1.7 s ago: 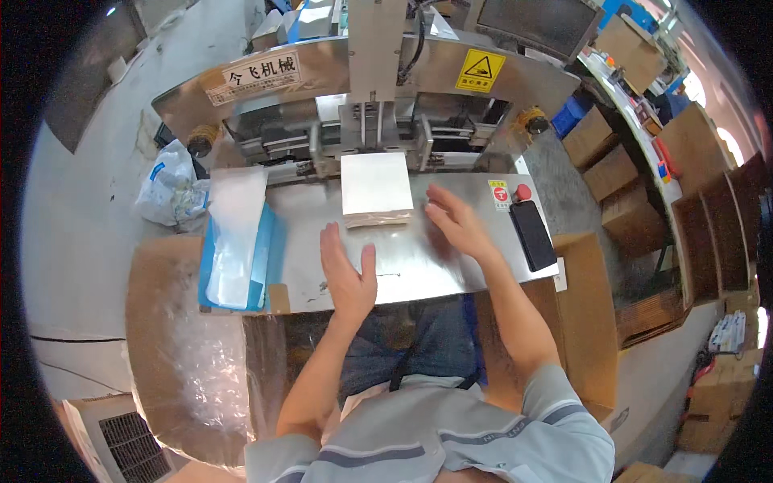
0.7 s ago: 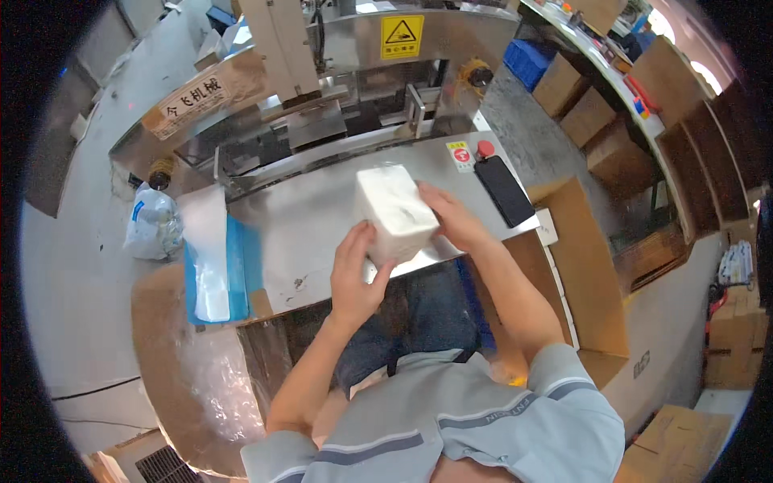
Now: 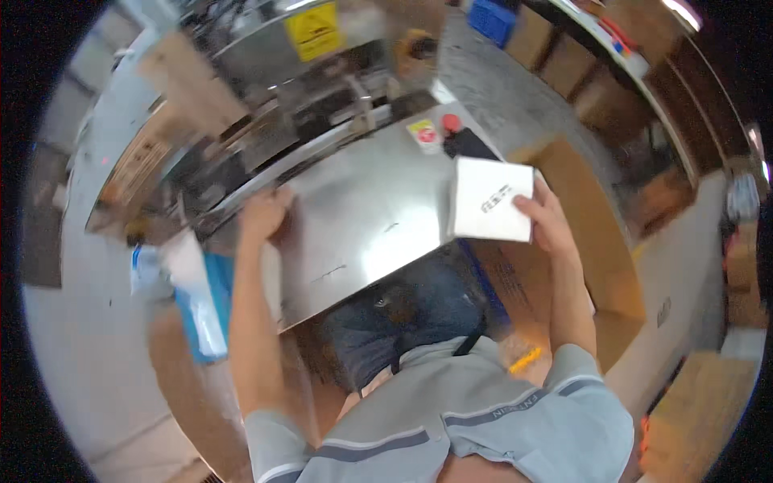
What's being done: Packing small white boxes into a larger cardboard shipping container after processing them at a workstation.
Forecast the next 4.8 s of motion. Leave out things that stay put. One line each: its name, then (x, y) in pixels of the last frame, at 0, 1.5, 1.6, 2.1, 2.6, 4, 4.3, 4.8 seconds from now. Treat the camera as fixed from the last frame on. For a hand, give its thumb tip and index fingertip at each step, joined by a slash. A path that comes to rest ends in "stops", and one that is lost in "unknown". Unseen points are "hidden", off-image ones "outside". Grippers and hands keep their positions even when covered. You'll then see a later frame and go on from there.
white wrapped tissue pack: (493, 200) (531, 185) (535, 181) (529, 185) stops
clear plastic bag: hidden hidden hidden hidden (208, 284) (375, 322) (375, 317) (383, 303)
left hand: (286, 190)/(279, 197) (181, 372)/(171, 366) (180, 387)/(169, 380) (209, 398)/(202, 394) (194, 273)/(184, 273) (361, 305)/(357, 314) (348, 296)/(347, 302) (383, 316)/(379, 300)
right hand: (518, 199)/(517, 172) (524, 194)/(526, 206) (530, 189)/(527, 200) (521, 197)/(533, 187) (550, 189)/(548, 181) (383, 282)/(387, 275) (397, 304)/(397, 298) (409, 304)/(410, 297)

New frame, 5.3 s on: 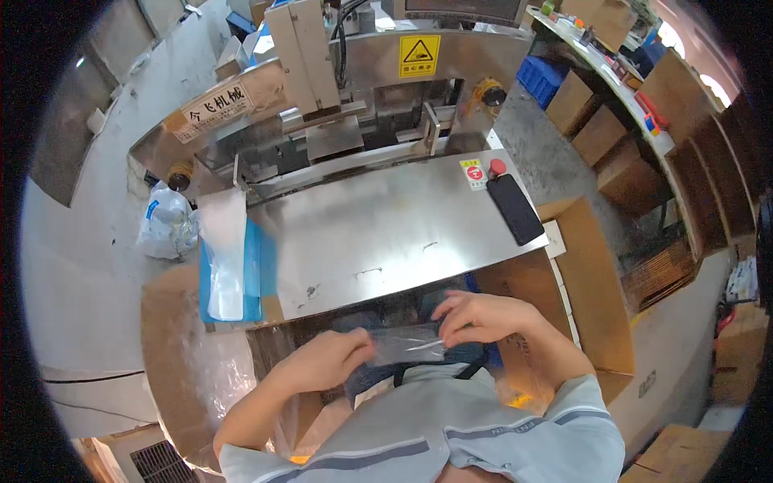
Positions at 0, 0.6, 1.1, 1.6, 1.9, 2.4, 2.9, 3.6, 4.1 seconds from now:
white wrapped tissue pack: hidden hidden hidden hidden hidden hidden (344, 189) (344, 189) (356, 211)
clear plastic bag: (406, 344) (352, 214) (325, 204) (343, 197) (343, 196) (341, 186) (350, 193) hidden hidden
left hand: (375, 352)/(369, 350) (329, 180)/(326, 188) (306, 151)/(295, 146) (381, 260)/(354, 238) (383, 257)/(355, 236) (378, 258)/(345, 235) (364, 253)/(320, 236) (337, 219)/(308, 210) (357, 228)/(323, 207)
right hand: (453, 342)/(447, 336) (383, 176)/(386, 177) (332, 166)/(330, 144) (352, 173)/(350, 143) (354, 170)/(354, 142) (352, 156)/(354, 137) (356, 145)/(360, 126) (389, 190)/(392, 173) (386, 213)/(391, 183)

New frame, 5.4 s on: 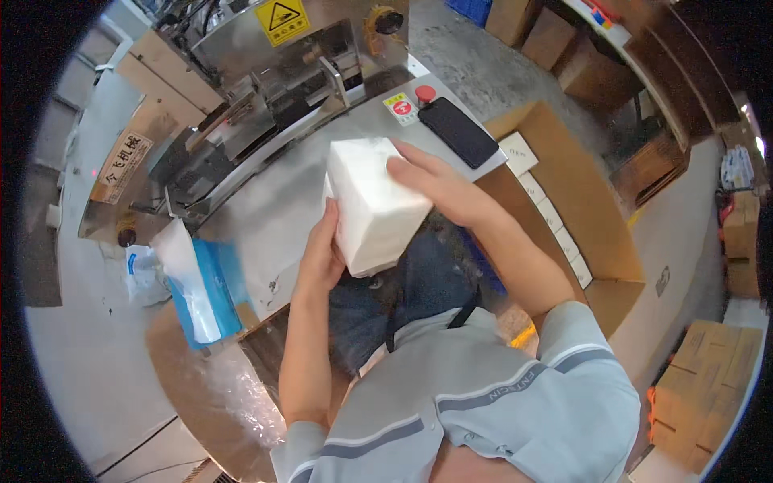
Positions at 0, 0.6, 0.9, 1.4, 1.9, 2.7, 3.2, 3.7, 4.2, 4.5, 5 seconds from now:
white wrapped tissue pack: (376, 205) (377, 206) (417, 205) (565, 172) (560, 199) (536, 183) stops
clear plastic bag: hidden hidden hidden hidden hidden hidden hidden hidden (189, 275) (185, 272) (353, 276)
left hand: (329, 200)/(355, 199) (356, 201)/(347, 189) (403, 225)/(366, 172) (306, 158)/(286, 159) (245, 176)/(241, 189) (148, 320)/(143, 311) (157, 341)/(148, 334) (168, 281)/(159, 275) (169, 270)/(168, 274) (159, 259)/(162, 255) (344, 279)/(341, 276)
right hand: (390, 165)/(378, 151) (416, 177)/(402, 175) (441, 228)/(429, 176) (582, 187)/(573, 180) (569, 205)/(563, 218) (534, 212)/(535, 218) (530, 207)/(531, 207) (533, 211)/(535, 211) (536, 193)/(533, 182) (497, 181)/(493, 159) (368, 255)/(372, 249)

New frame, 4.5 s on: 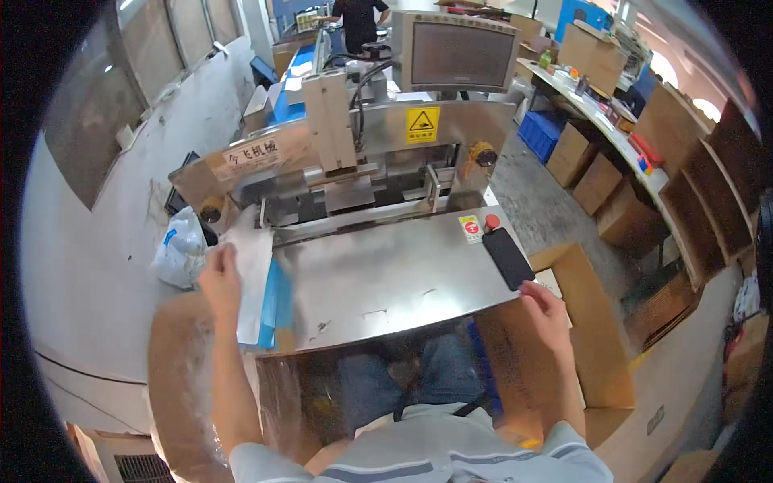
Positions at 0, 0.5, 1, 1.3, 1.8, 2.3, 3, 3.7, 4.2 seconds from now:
clear plastic bag: (248, 275) (405, 340) (413, 343) (413, 339) (397, 343) (357, 266) (352, 239) (358, 239) (361, 241)
left hand: (231, 251)/(233, 249) (400, 338)/(397, 336) (414, 347)/(419, 328) (407, 353)/(407, 347) (371, 353)/(365, 351) (333, 228)/(332, 236) (388, 292)/(369, 270) (392, 300)/(368, 279) (376, 298)/(341, 277)
right hand: (528, 301)/(529, 284) (422, 328)/(425, 325) (425, 348)/(429, 341) (428, 351)/(435, 345) (437, 351)/(438, 348) (384, 227)/(387, 230) (363, 224)/(362, 201) (361, 214)/(362, 198) (361, 201)/(360, 185)

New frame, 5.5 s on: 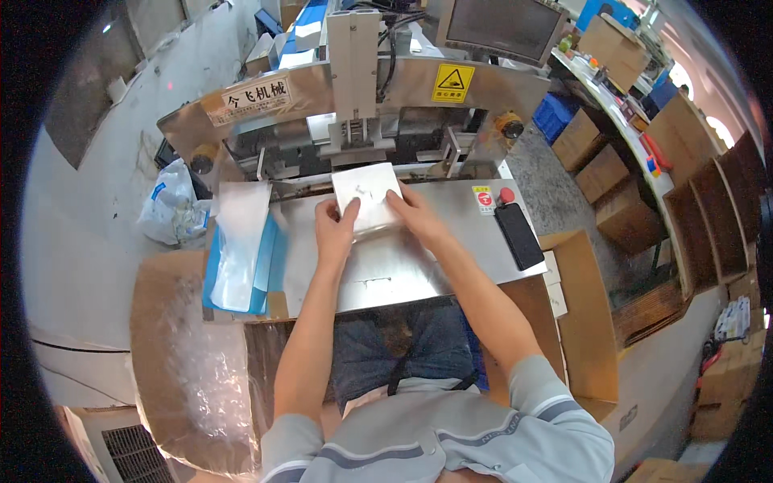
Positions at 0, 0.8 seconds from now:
white wrapped tissue pack: (367, 198) (406, 241)
clear plastic bag: (367, 200) (408, 240)
left hand: (356, 201)/(342, 202) (383, 268)/(378, 223)
right hand: (389, 195)/(388, 184) (429, 265)/(430, 193)

